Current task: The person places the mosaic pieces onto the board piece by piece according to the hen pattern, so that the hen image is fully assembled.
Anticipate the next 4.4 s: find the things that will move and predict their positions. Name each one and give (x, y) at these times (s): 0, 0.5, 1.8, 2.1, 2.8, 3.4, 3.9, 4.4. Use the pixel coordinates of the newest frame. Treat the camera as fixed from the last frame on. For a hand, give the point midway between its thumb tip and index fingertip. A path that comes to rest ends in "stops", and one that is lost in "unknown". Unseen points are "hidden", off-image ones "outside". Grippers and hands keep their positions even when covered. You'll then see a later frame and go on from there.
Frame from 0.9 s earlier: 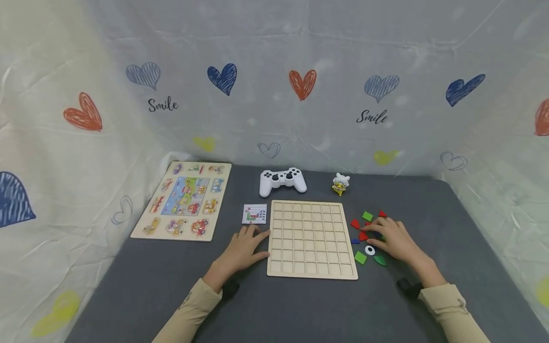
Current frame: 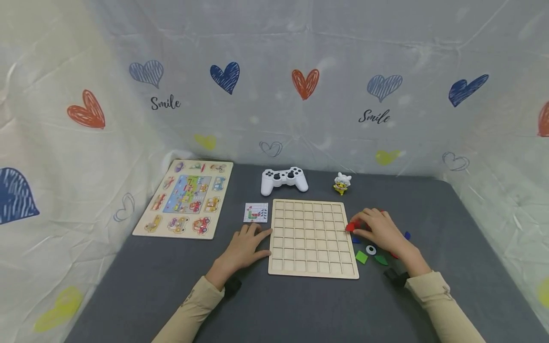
red quarter-circle mosaic piece: (350, 228) (331, 221) (295, 212) (293, 211) (290, 214) stops
right hand: (350, 228) (332, 223) (295, 212) (293, 211) (291, 214) (293, 215) (307, 213) (327, 213)

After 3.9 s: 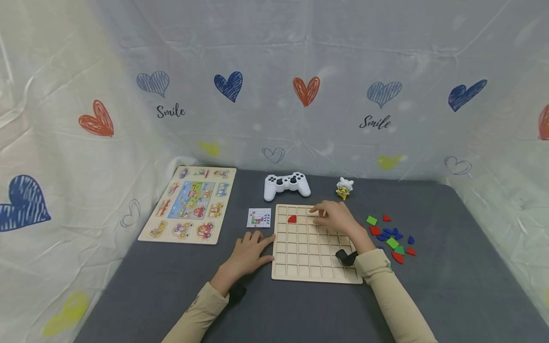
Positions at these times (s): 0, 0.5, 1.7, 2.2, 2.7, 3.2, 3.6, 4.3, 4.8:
small red triangle mosaic piece: (387, 218) (387, 218) (387, 218) (387, 218) (386, 219) (376, 218) (363, 216) (333, 218) (319, 217)
right hand: (310, 217) (330, 217) (379, 217) (385, 218) (386, 220) (377, 218) (362, 218) (332, 219) (318, 219)

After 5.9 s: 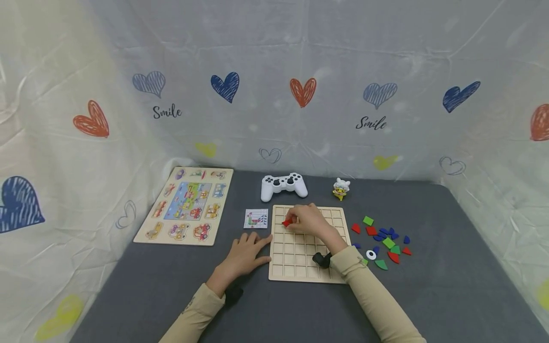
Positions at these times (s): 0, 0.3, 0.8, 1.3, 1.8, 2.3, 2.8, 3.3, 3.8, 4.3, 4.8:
right hand: (285, 225) (282, 226) (279, 227) (279, 227) (279, 228) (288, 227) (307, 230) (327, 235) (348, 245) (364, 252) (366, 255)

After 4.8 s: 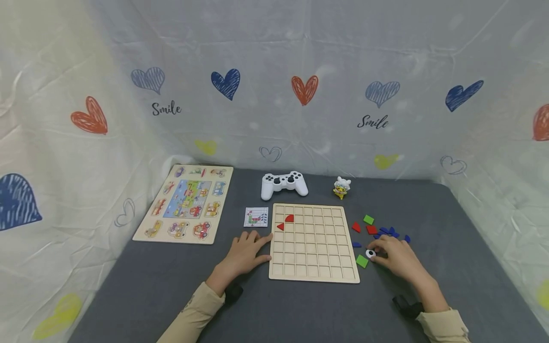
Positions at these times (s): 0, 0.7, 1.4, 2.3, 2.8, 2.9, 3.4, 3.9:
round white eye mosaic piece: (371, 253) (354, 244) (330, 235) (302, 228) (291, 228) stops
right hand: (367, 255) (351, 246) (327, 237) (299, 231) (288, 230) (286, 230) (286, 228) (294, 228)

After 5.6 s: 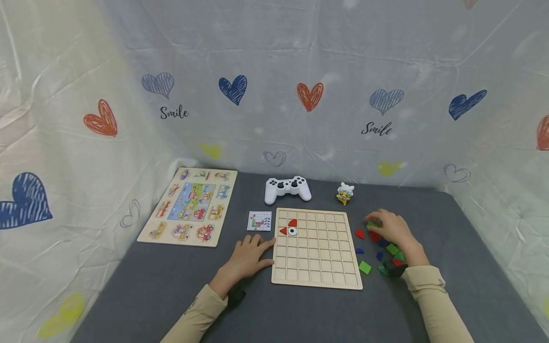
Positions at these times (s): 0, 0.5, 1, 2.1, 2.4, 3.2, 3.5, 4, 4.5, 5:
light green square mosaic piece: (371, 226) (371, 225) (369, 223) (330, 226) (317, 229) (297, 237) (294, 240) stops
right hand: (365, 225) (369, 226) (367, 225) (327, 228) (314, 231) (294, 238) (291, 241) (289, 243) (292, 243) (306, 242)

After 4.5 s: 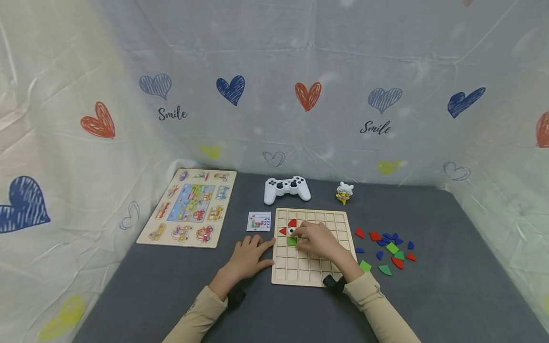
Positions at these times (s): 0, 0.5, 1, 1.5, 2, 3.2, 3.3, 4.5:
light green square mosaic piece: (365, 266) (365, 266) (365, 266) (365, 266) (365, 266) (367, 261) (366, 260) (321, 254)
right hand: (291, 243) (306, 242) (323, 242) (342, 245) (363, 257) (364, 264) (363, 263) (318, 256)

